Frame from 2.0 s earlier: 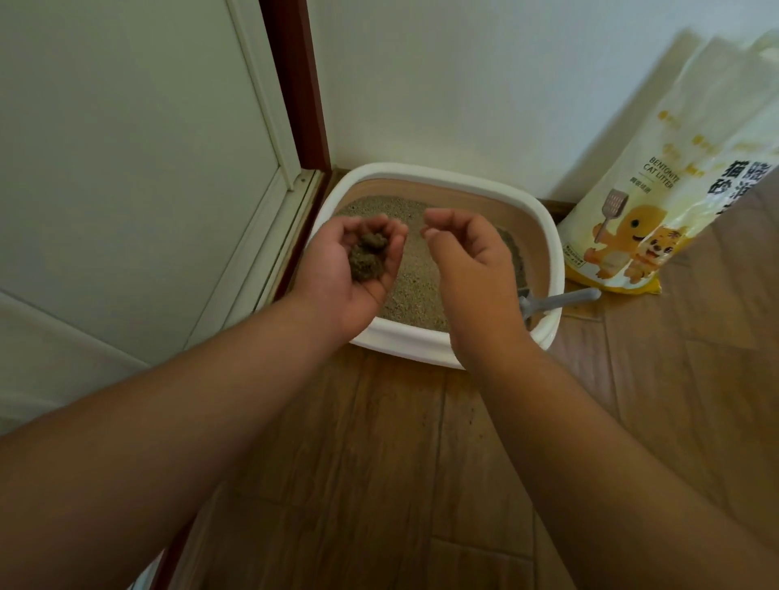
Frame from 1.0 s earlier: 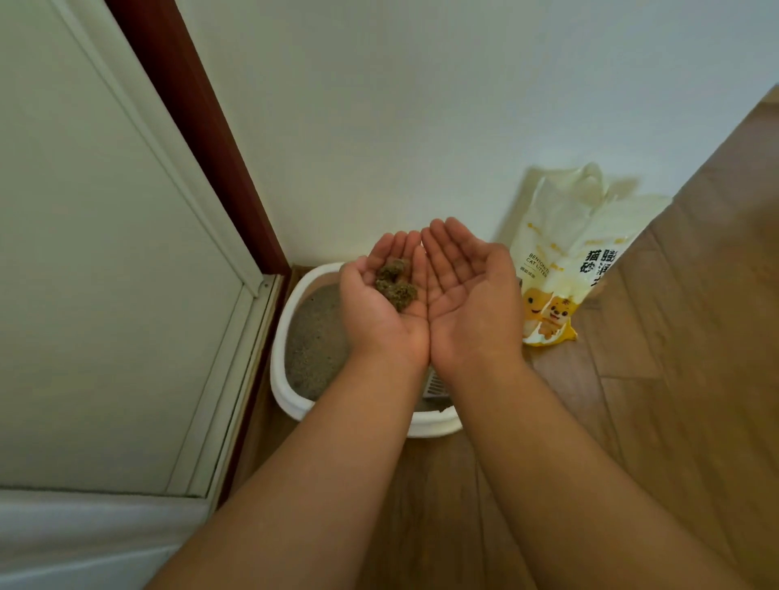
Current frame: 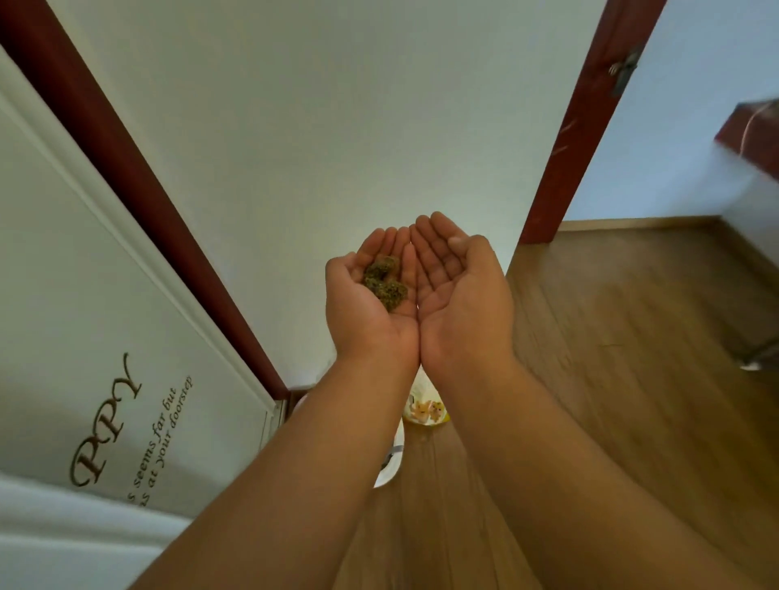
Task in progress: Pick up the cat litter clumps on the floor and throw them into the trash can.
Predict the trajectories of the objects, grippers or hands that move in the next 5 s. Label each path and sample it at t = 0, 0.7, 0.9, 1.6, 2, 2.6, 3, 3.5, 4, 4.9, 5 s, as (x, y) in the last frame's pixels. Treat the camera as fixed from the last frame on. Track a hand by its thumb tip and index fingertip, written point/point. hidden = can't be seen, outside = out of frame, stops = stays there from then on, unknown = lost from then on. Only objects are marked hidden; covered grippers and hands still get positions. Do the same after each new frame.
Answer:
brown cat litter clumps: (385, 282) (565, 227) (609, 258) outside outside outside outside outside outside outside outside
left hand: (363, 259)/(390, 233) (562, 197)/(603, 173) (613, 231)/(665, 213) outside outside outside outside outside outside outside outside
right hand: (448, 246)/(428, 223) (675, 209)/(664, 175) (731, 259)/(726, 220) outside outside outside outside outside outside outside outside

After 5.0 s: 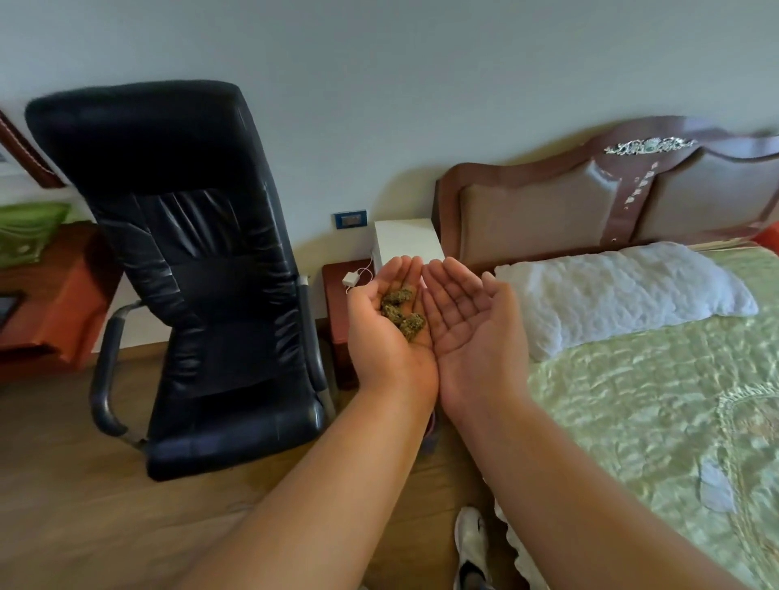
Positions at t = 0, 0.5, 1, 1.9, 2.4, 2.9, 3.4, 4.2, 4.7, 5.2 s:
brown cat litter clumps: (402, 313) (423, 223) (421, 221) (406, 283) (405, 312) (413, 333) (415, 348) (417, 394) (412, 428) (400, 431)
left hand: (384, 286)/(404, 262) (409, 203)/(419, 185) (411, 184)/(419, 176) (380, 258)/(391, 245) (374, 301)/(382, 288) (385, 315)/(395, 304) (375, 338)/(384, 330) (377, 386)/(385, 379) (376, 388)/(383, 382) (384, 432)/(390, 426)
right hand: (476, 281)/(442, 265) (460, 198)/(440, 189) (434, 201)/(417, 190) (409, 264)/(399, 261) (407, 296)/(400, 294) (416, 317)/(411, 316) (416, 335)/(408, 332) (415, 381)/(407, 381) (408, 416)/(405, 420) (397, 423)/(394, 425)

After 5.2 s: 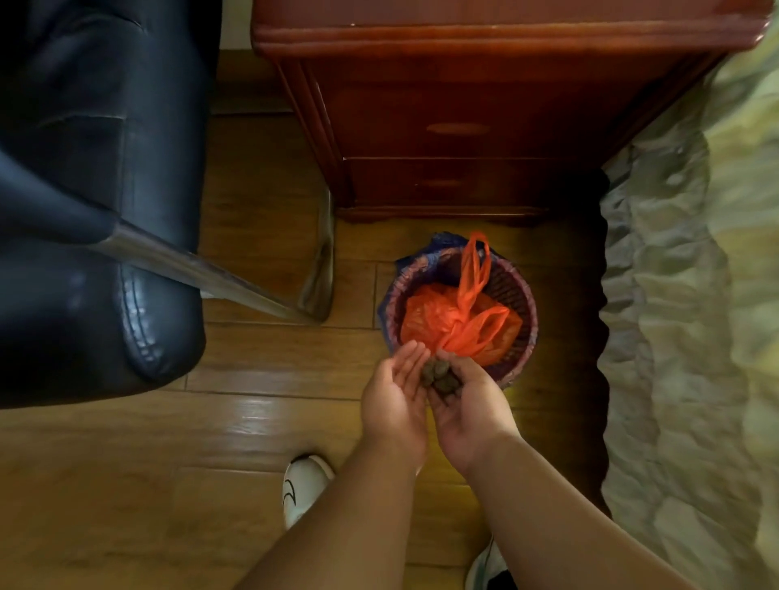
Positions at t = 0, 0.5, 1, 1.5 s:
left hand: (398, 362)/(419, 348) (423, 346)/(438, 344) (406, 337)/(429, 329) (410, 302)/(443, 299)
right hand: (438, 354)/(428, 352) (453, 349)/(443, 349) (478, 330)/(466, 325) (503, 287)/(481, 290)

